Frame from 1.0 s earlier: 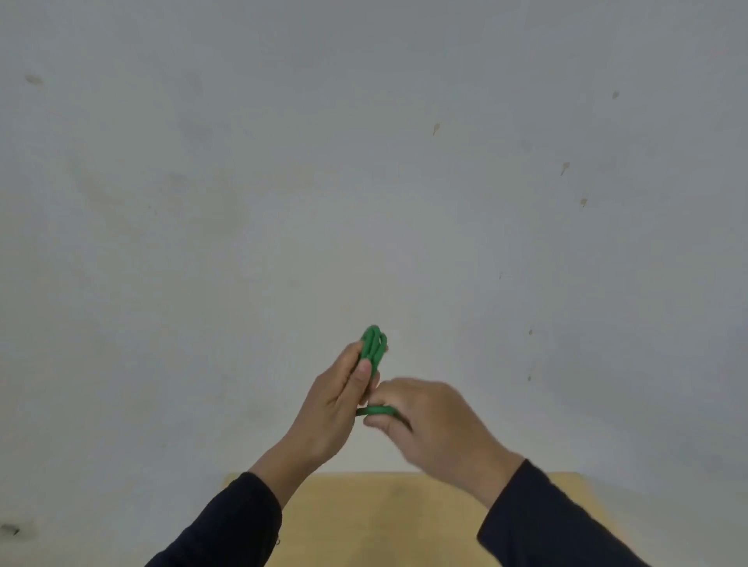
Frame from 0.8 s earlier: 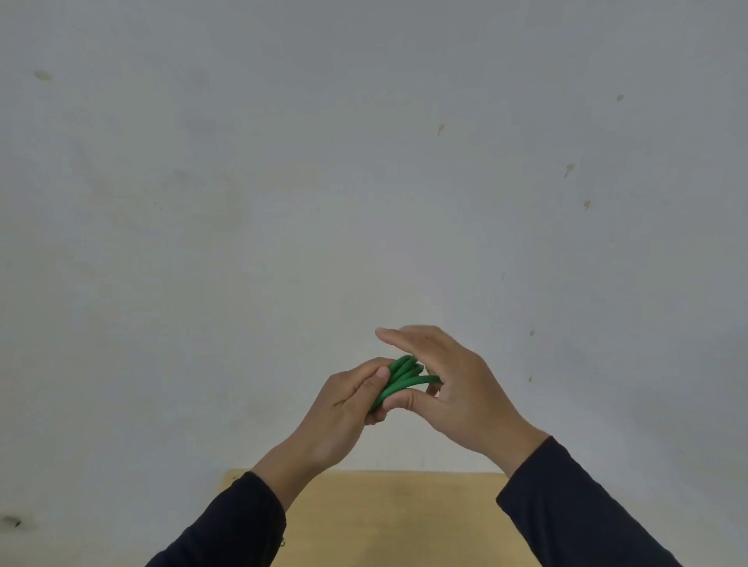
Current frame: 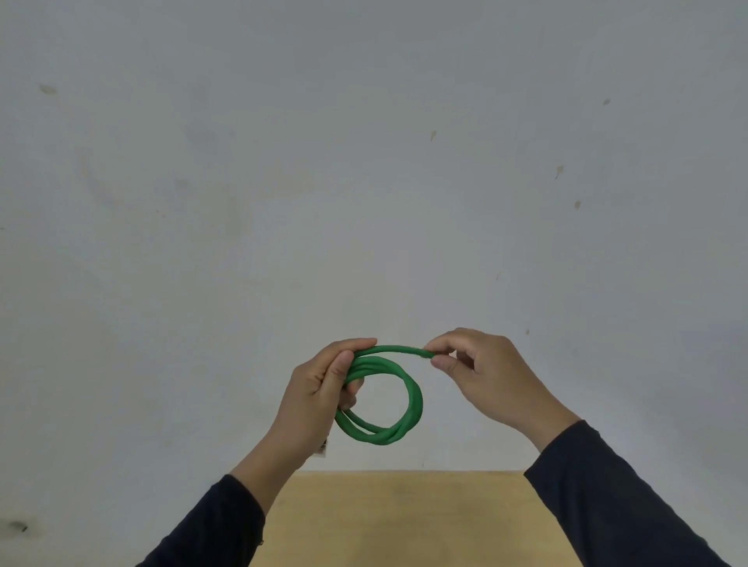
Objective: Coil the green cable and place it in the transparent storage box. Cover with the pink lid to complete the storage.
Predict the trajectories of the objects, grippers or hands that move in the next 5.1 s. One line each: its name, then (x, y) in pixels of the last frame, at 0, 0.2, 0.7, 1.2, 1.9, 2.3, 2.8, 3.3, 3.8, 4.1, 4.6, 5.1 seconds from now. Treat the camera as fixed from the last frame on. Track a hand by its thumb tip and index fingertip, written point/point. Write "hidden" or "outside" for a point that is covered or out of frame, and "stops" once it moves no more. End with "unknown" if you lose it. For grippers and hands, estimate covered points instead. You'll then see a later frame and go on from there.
green cable: (380, 396) (393, 397) (380, 372) (373, 398) outside outside outside stops
left hand: (347, 349)/(376, 343) (357, 352)/(384, 340) (337, 340)/(365, 330) (334, 372)/(356, 361) outside outside outside outside outside outside outside outside
right hand: (433, 353)/(419, 354) (437, 336)/(428, 339) (416, 375)/(400, 346) (385, 404)/(397, 355) outside outside outside outside outside outside outside outside

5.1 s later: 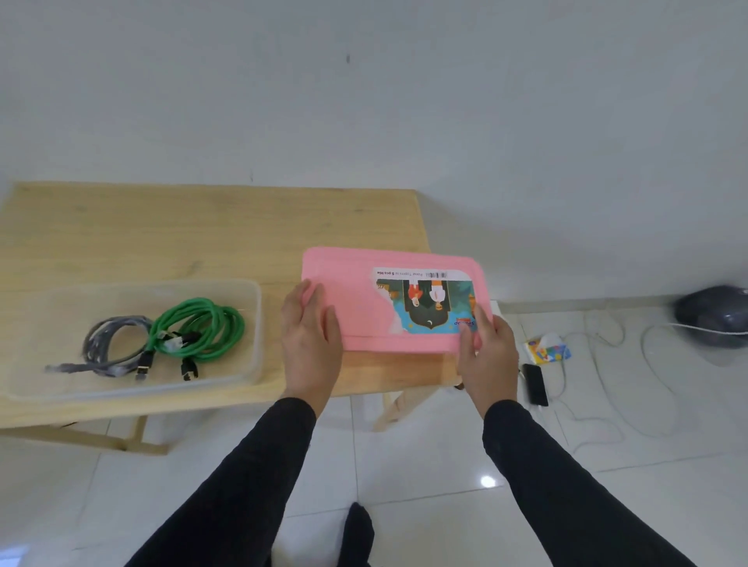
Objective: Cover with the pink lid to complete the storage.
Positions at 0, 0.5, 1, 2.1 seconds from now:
pink lid with cartoon sticker: (395, 300) (188, 308) (138, 338) (187, 202)
transparent storage box: (134, 340) (134, 340) (142, 396) (193, 245)
left hand: (327, 305)/(318, 283) (80, 322)/(75, 297) (33, 354)/(35, 330) (103, 207)/(103, 190)
right hand: (465, 324)/(474, 300) (275, 330)/(290, 298) (217, 357)/(238, 329) (246, 212)/(260, 194)

